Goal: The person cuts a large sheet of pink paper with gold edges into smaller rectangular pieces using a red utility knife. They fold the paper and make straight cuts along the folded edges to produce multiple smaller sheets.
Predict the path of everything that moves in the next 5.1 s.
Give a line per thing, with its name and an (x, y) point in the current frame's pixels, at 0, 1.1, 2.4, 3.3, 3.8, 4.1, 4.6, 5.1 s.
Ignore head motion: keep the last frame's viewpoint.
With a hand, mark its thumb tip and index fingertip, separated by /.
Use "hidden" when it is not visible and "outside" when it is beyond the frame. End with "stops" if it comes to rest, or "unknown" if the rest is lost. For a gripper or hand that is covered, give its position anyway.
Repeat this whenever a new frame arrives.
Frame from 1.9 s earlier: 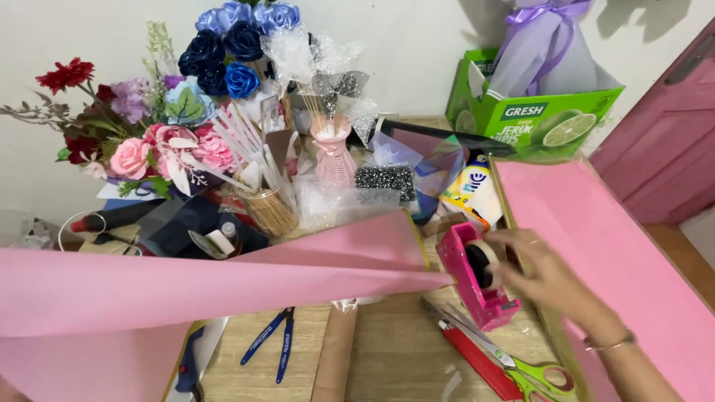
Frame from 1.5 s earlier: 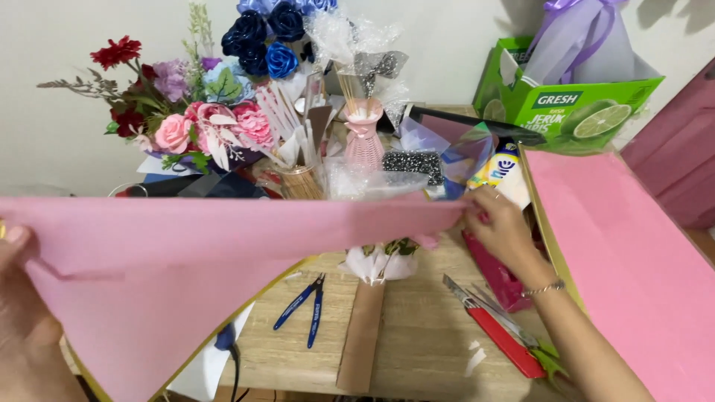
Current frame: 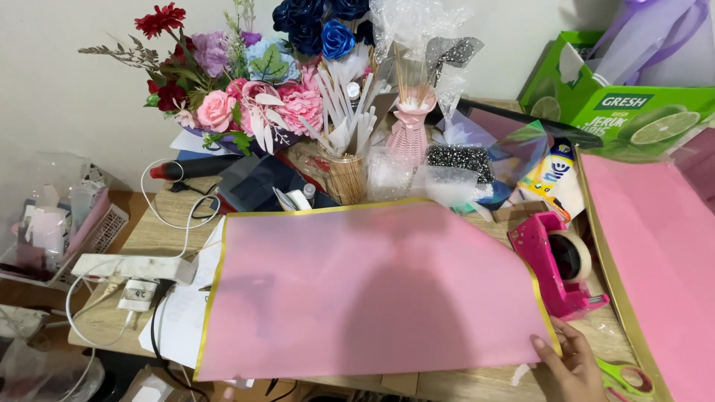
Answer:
pink paper sheet with gold edges: (374, 296) (383, 303) (343, 264) (387, 263) (379, 258) (383, 255) (395, 233) (393, 241)
left hand: (184, 371)/(183, 367) (180, 338)/(185, 349) (32, 223)/(54, 239) (133, 254)/(107, 222) (127, 248)/(128, 238) (129, 246)/(132, 232) (146, 242)/(153, 223) (136, 244)/(146, 234)
right hand: (537, 341)/(550, 318) (579, 287)/(584, 290) (648, 237)/(649, 164) (711, 188)/outside (700, 152)/(698, 153) (691, 144)/(690, 145) (690, 130)/(680, 133) (709, 115)/(692, 129)

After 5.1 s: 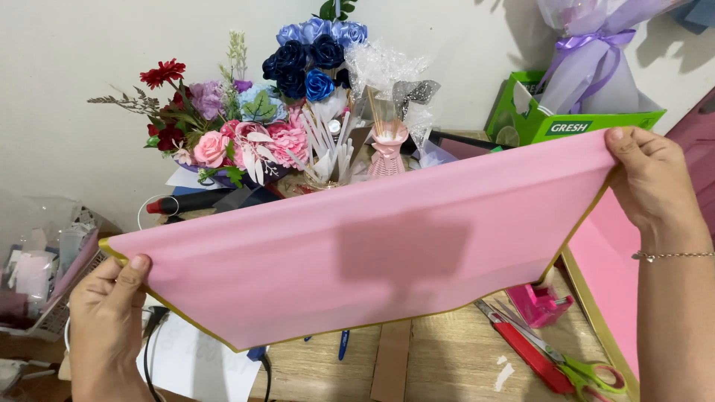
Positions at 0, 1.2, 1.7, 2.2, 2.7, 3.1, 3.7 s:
pink paper sheet with gold edges: (369, 246) (274, 238) (353, 276) (441, 283) (461, 289) (482, 297) (447, 297)
left hand: (141, 259)/(149, 251) (74, 221)/(95, 246) unknown
right hand: (611, 130)/(603, 142) (522, 108)/(520, 113) (573, 122)/(551, 131) (530, 218)/(528, 211) (522, 326)/(521, 303) (557, 315)/(559, 308) (515, 355)/(517, 323)

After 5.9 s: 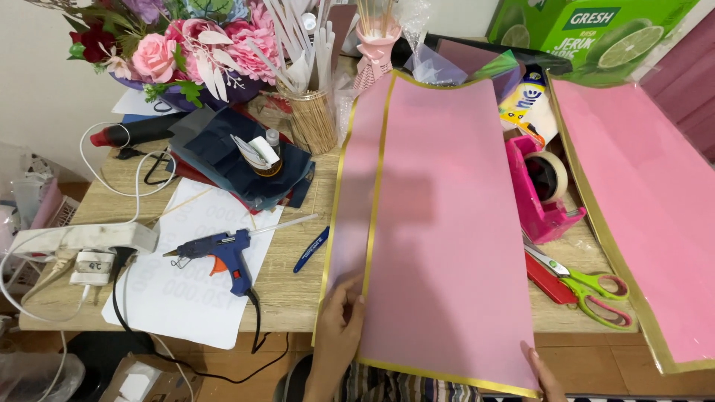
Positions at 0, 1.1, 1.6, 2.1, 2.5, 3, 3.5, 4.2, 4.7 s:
red utility knife: (545, 279) (545, 279) (545, 279) (522, 256) outside outside outside outside outside
left hand: (362, 298)/(364, 278) (469, 292)/(446, 253) (454, 285)/(437, 249) (446, 280)/(433, 247) (448, 283)/(434, 249) (454, 285)/(436, 248) (455, 287)/(438, 251) stops
right hand: (524, 393)/(528, 352) (524, 390)/(526, 357) (555, 349)/(556, 326) (514, 263)/(522, 234) (541, 401)/(540, 374) outside/(491, 394) outside/(503, 401) outside/(518, 399) outside/(519, 388)

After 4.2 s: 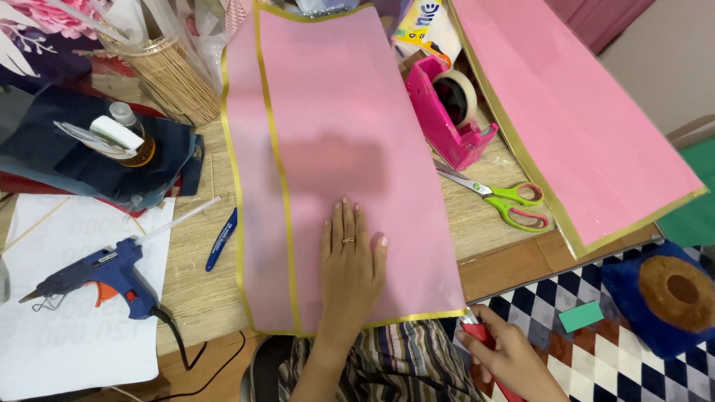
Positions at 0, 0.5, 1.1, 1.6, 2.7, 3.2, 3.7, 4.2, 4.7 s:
red utility knife: (483, 344) (484, 331) (487, 316) (486, 301) (473, 265) (468, 245) (464, 231) (457, 203) (448, 173)
left hand: (380, 238)/(358, 206) (380, 239)/(359, 205) (380, 238)/(358, 204) (379, 237)/(358, 203) (376, 237)/(354, 203) (376, 238)/(351, 203) (372, 234)/(343, 203) stops
right hand: (461, 336)/(462, 322) (465, 328)/(461, 312) (471, 317)/(465, 305) (466, 298)/(459, 288) (453, 244)/(447, 250) (446, 217)/(441, 224) (438, 198)/(432, 202) (431, 167)/(426, 173) (420, 136)/(415, 140)

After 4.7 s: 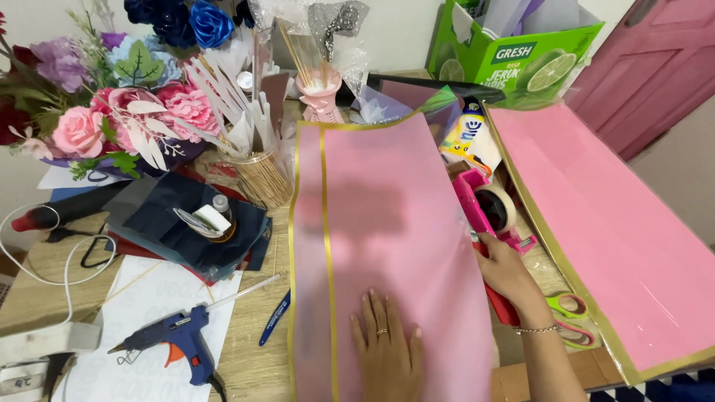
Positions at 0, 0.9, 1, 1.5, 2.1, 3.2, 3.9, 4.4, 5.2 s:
pink paper sheet with gold edges: (385, 262) (384, 245) (384, 244) (383, 242) (383, 240) (397, 233) (393, 249) (392, 254) (373, 268)
red utility knife: (493, 285) (483, 238) (482, 235) (470, 191) (462, 167) (504, 132) (526, 279) (499, 294) (508, 309)
left hand: (416, 331)/(387, 297) (415, 327)/(384, 293) (415, 327)/(384, 294) (416, 326)/(384, 294) (416, 327)/(382, 294) (416, 330)/(381, 294) (384, 333)/(369, 296) (368, 312)/(327, 280) (291, 321)/(303, 305)
right hand: (467, 248)/(461, 247) (464, 206)/(461, 204) (462, 200)/(459, 204) (462, 183)/(450, 181) (458, 159)/(452, 165) (498, 105)/(498, 111) (499, 264)/(498, 256) (494, 292)/(502, 267) (455, 252)/(450, 238)

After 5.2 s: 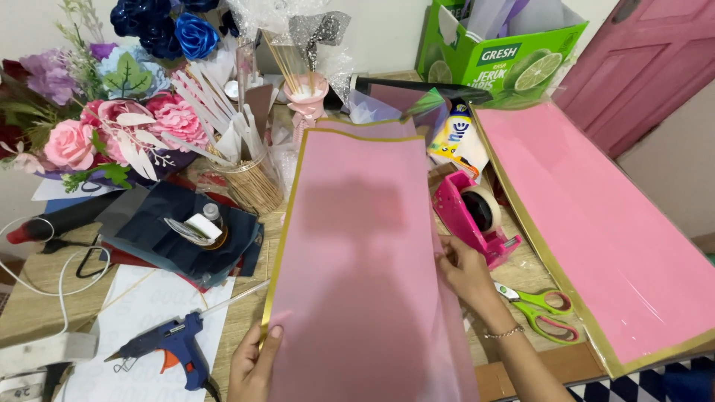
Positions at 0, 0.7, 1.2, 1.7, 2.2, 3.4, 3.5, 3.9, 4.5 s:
pink paper sheet with gold edges: (357, 274) (370, 276) (371, 278) (374, 286) (377, 273) (364, 293) (373, 304) (374, 310) (382, 315)
cut pink paper piece with gold edges: (452, 318) (604, 246) (577, 250) stops
red utility knife: (491, 308) (499, 321) stops
left hand: (278, 328)/(289, 312) (302, 316)/(308, 301) (313, 317)/(321, 306) (305, 267)/(313, 265) (300, 229)/(305, 233) (225, 336)/(256, 306) (276, 349)/(275, 333) (297, 359)/(291, 336) (298, 363)/(293, 341)
right hand: (439, 254)/(435, 240) (663, 201)/(649, 196) (659, 209)/(672, 191) (444, 280)/(445, 255) (466, 221)/(465, 217) (450, 272)/(450, 262) (449, 280)/(449, 278) (426, 327)/(429, 320) (430, 343)/(436, 341)

